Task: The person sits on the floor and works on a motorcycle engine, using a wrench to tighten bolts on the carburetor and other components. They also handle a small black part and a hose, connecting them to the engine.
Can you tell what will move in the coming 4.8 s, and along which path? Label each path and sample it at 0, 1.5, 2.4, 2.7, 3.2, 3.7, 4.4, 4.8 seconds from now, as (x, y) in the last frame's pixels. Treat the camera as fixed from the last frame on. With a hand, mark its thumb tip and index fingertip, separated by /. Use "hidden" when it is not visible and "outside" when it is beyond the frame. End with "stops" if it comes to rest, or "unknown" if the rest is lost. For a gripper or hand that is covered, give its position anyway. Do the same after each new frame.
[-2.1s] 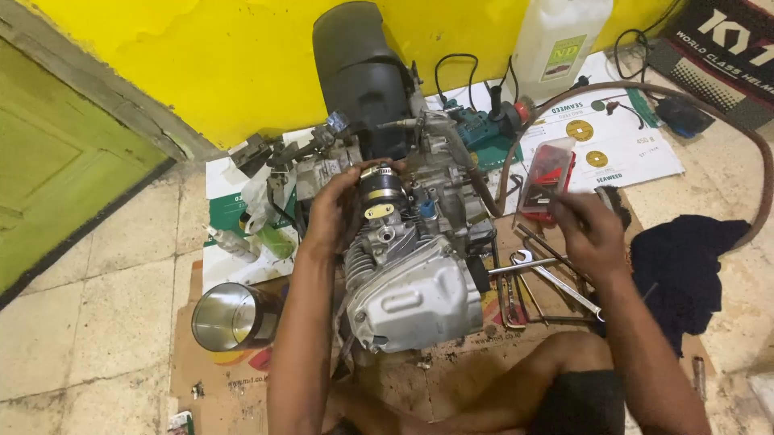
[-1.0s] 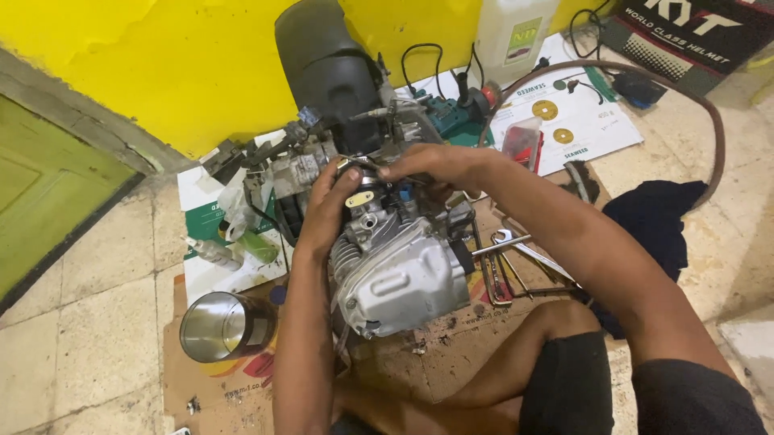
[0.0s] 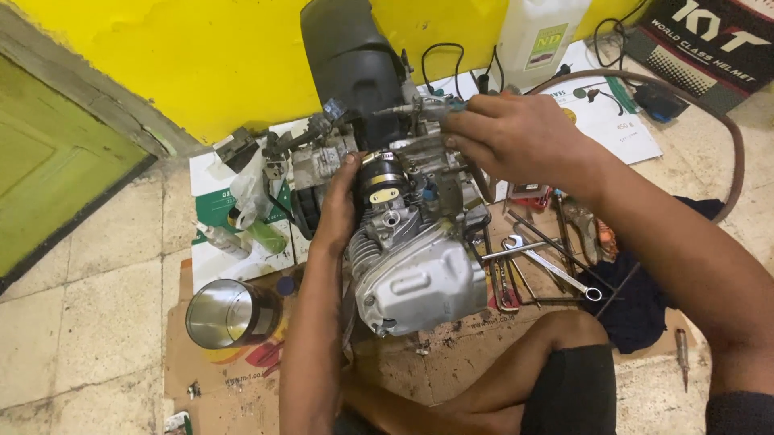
slim metal socket wrench: (443, 130) (421, 149) (418, 146) (417, 151) (409, 149) (413, 149) (405, 151) (405, 151)
right hand: (453, 139)/(448, 125) (444, 145)/(458, 154) (439, 149)/(456, 143) (440, 143)/(461, 165) (424, 150)/(446, 143) (423, 152)/(436, 142) (420, 151)/(433, 154) (420, 150)/(434, 142)

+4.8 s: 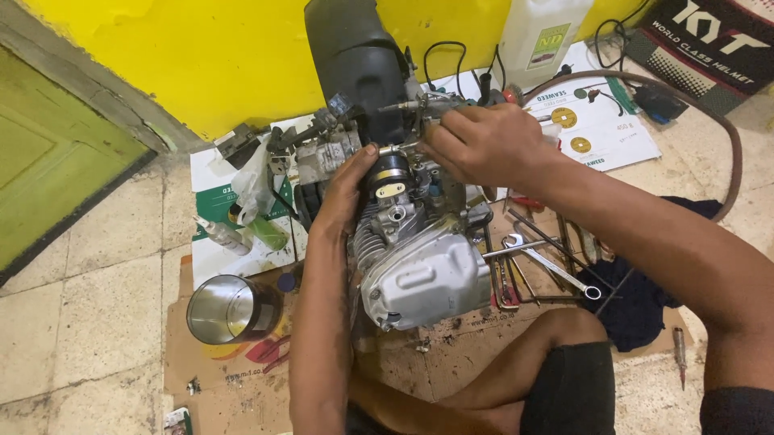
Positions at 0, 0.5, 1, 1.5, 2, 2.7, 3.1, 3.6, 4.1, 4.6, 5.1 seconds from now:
slim metal socket wrench: (411, 146) (407, 148) (414, 139) (411, 143) (405, 146) (403, 145) (518, 200) (501, 289) hidden hidden hidden
black hose assembly with metal bracket and connector: (299, 135) (299, 135) (299, 135) (299, 135) (299, 135) (299, 135) (299, 135) (277, 142) (279, 126) (281, 114) (278, 127)
left hand: (377, 147)/(391, 149) (377, 146)/(392, 147) (377, 149)/(392, 147) (377, 150)/(393, 145) (377, 148)/(395, 148) (376, 147)/(394, 146) (353, 179)/(350, 163) (278, 164)/(260, 150) (293, 160)/(264, 134) (296, 155)/(269, 129) (272, 144)/(256, 118)
right hand: (426, 145)/(440, 137) (421, 152)/(432, 139) (422, 139)/(432, 129) (418, 143)/(425, 136) (419, 146)/(430, 138) (417, 143)/(432, 139) (522, 187)/(521, 179) (504, 303)/(504, 284) (504, 224)/(504, 210) (413, 264)/(412, 249) (411, 269)/(408, 257)

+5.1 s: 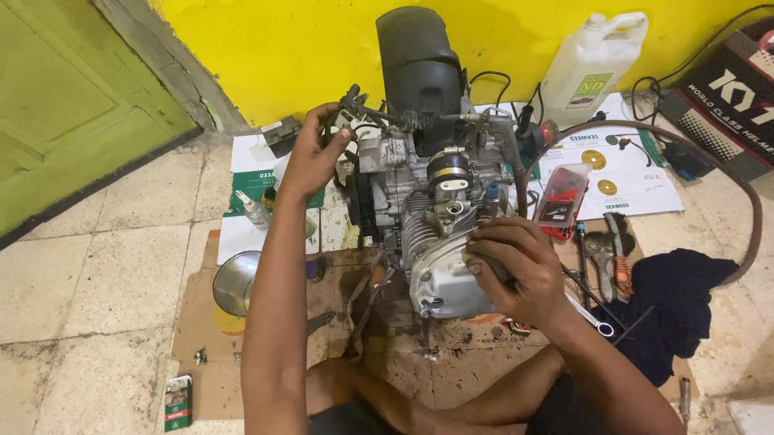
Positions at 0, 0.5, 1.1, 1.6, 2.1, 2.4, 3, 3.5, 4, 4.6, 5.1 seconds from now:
black hose assembly with metal bracket and connector: (348, 118) (342, 147) (343, 146) (339, 139) (340, 142) (330, 129) (337, 150) (352, 142) (361, 147) (360, 123) (363, 122)
left hand: (347, 131)/(335, 106) (337, 141)/(346, 148) (357, 119)/(331, 124) (347, 97)/(344, 113) (328, 95)/(317, 120) (304, 103)/(330, 123) (322, 139)/(324, 151) (343, 162)/(339, 168) (328, 119)/(328, 121) (333, 95)/(307, 67) (326, 95)/(302, 74)
right hand: (469, 258)/(467, 247) (470, 260)/(466, 248) (474, 258)/(468, 248) (474, 259)/(467, 249) (377, 201)/(374, 177) (346, 178)/(338, 186) (351, 123)/(330, 114) (365, 119)/(362, 109) (356, 142)/(367, 115) (383, 221)/(373, 204) (362, 221)/(348, 214)

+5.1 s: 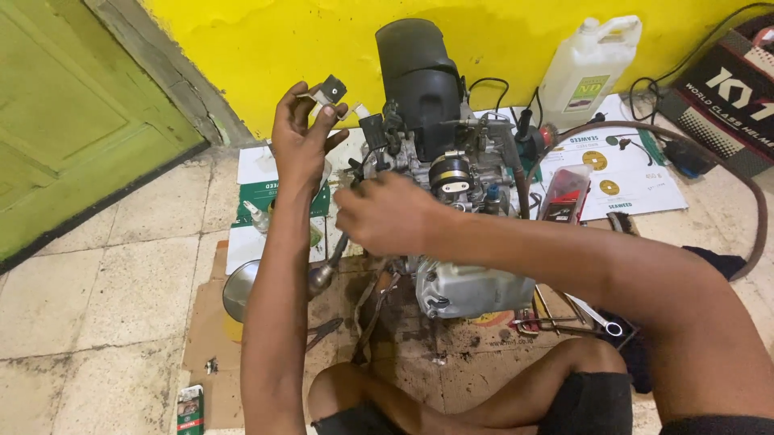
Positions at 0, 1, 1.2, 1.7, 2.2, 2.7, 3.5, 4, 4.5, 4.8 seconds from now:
black hose assembly with metal bracket and connector: (366, 130) (422, 112) (428, 111) (462, 100) (471, 115) (463, 104) (488, 99) (491, 96) (499, 122) (489, 108)
brown air hose with blow gun: (657, 129) (657, 129) (657, 129) (657, 129) (657, 129) (691, 124) (665, 214) (650, 291) (648, 123) (648, 123)
left hand: (331, 106)/(308, 88) (364, 86)/(324, 81) (391, 86)/(345, 72) (441, 107)/(415, 91) (481, 122)/(471, 88) (463, 83)/(436, 78) (479, 121)/(456, 113) (488, 137)/(466, 127) (517, 152)/(482, 129) (501, 155)/(499, 73)
right hand: (368, 225)/(355, 219) (561, 96)/(548, 108) (557, 98)/(556, 112) (544, 109)/(549, 96) (524, 115)/(521, 109) (500, 127)/(497, 124) (748, 127)/(760, 130) (689, 265)/(692, 285) (575, 156)/(570, 129) (502, 112)/(506, 96)

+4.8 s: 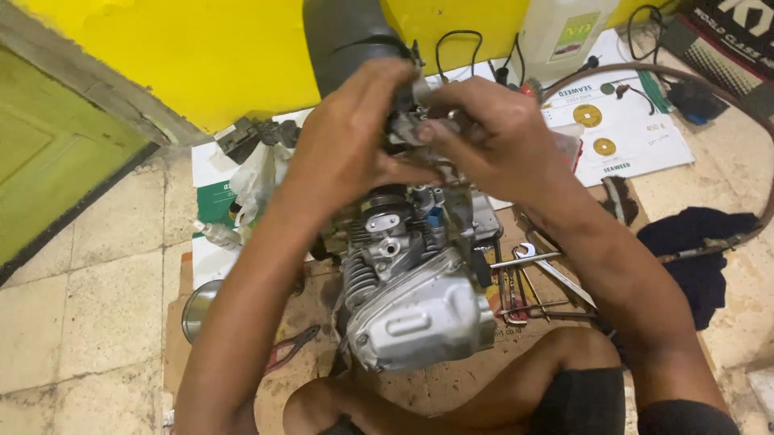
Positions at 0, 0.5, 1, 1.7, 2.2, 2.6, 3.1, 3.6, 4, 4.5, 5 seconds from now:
black hose assembly with metal bracket and connector: (411, 118) (335, 123) (345, 112) (323, 122) (289, 131) (297, 143) (274, 163) (266, 158) (244, 139) (256, 148) (257, 139)
left hand: (439, 174)/(417, 70) (298, 175)/(282, 124) (294, 148)/(280, 137) (290, 154)/(286, 135) (277, 153)/(286, 130) (268, 146)/(272, 120) (231, 158)/(245, 145) (271, 184)/(259, 174) (218, 159)/(239, 161) (237, 192)/(224, 166) (234, 174)/(240, 154)
right hand: (427, 125)/(429, 102) (370, 145)/(369, 129) (404, 137)/(403, 115) (360, 135)/(366, 111) (304, 208)/(289, 178) (335, 247)/(305, 216) (315, 254)/(298, 243) (311, 250)/(290, 254) (309, 172)/(289, 144) (296, 149)/(287, 118) (291, 123)/(284, 102)

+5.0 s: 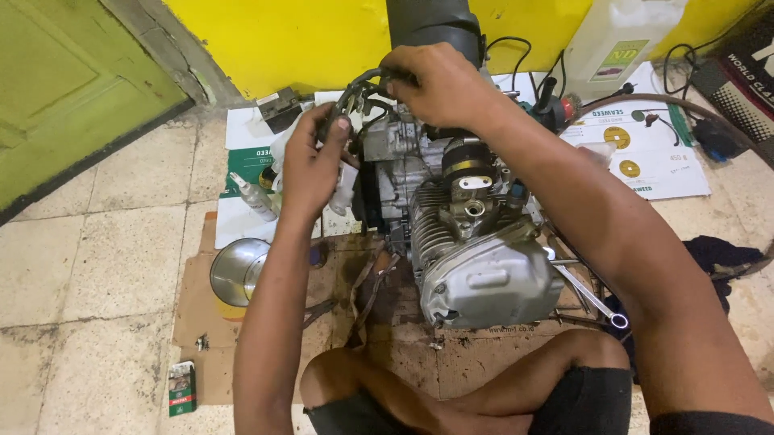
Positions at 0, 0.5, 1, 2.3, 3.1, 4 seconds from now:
black hose assembly with metal bracket and connector: (357, 92) (366, 109) (365, 119) (365, 118) (357, 128) (358, 129)
left hand: (342, 118)/(335, 105) (341, 130)/(359, 91) (316, 112)/(340, 79) (343, 118)/(314, 97) (348, 102)/(321, 81) (346, 118)/(326, 69)
right hand: (390, 83)/(383, 62) (411, 135)/(381, 83) (386, 121)/(371, 83) (429, 131)/(421, 115) (400, 238)/(371, 208) (390, 254)/(373, 237)

